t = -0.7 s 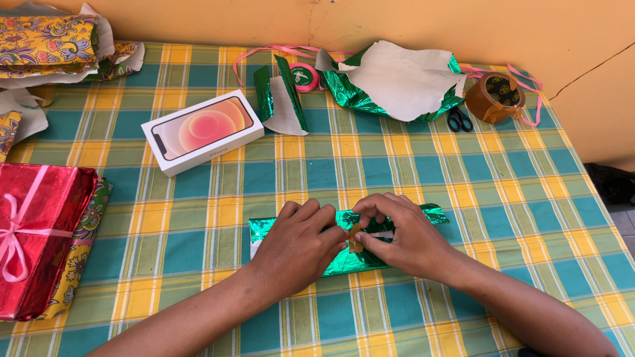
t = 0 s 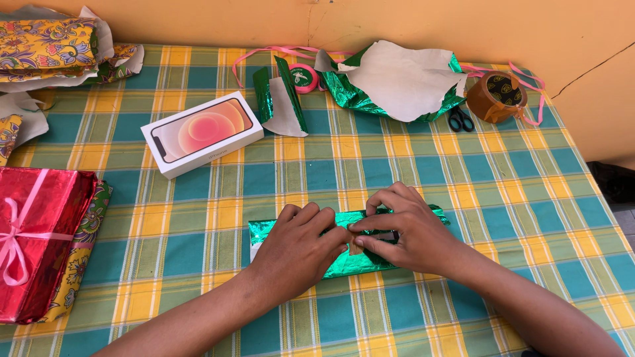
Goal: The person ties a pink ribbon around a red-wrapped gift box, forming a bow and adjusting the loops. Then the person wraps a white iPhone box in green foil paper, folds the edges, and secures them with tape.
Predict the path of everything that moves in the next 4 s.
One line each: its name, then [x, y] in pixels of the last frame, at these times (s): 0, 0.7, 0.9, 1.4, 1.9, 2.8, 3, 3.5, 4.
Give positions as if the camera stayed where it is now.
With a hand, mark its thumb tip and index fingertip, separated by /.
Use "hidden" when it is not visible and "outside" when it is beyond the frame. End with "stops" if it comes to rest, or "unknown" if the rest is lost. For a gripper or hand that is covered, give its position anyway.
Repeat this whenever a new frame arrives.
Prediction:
green foil-wrapped package: [347, 243] [346, 243] [346, 243] [346, 243] [347, 243] [345, 246] [334, 237] [347, 240] [361, 237]
left hand: [342, 250]/[342, 240] [340, 249]/[345, 225] [339, 250]/[343, 225] [340, 249]/[345, 226] [340, 249]/[346, 227] [334, 290]/[333, 242] [308, 255]/[330, 236] [321, 256]/[344, 241] [331, 303]/[339, 279]
right hand: [362, 244]/[356, 233] [359, 235]/[359, 218] [356, 228]/[359, 216] [352, 232]/[358, 219] [354, 256]/[358, 219] [400, 229]/[388, 208] [401, 246]/[397, 235] [399, 258]/[388, 240] [402, 292]/[395, 265]

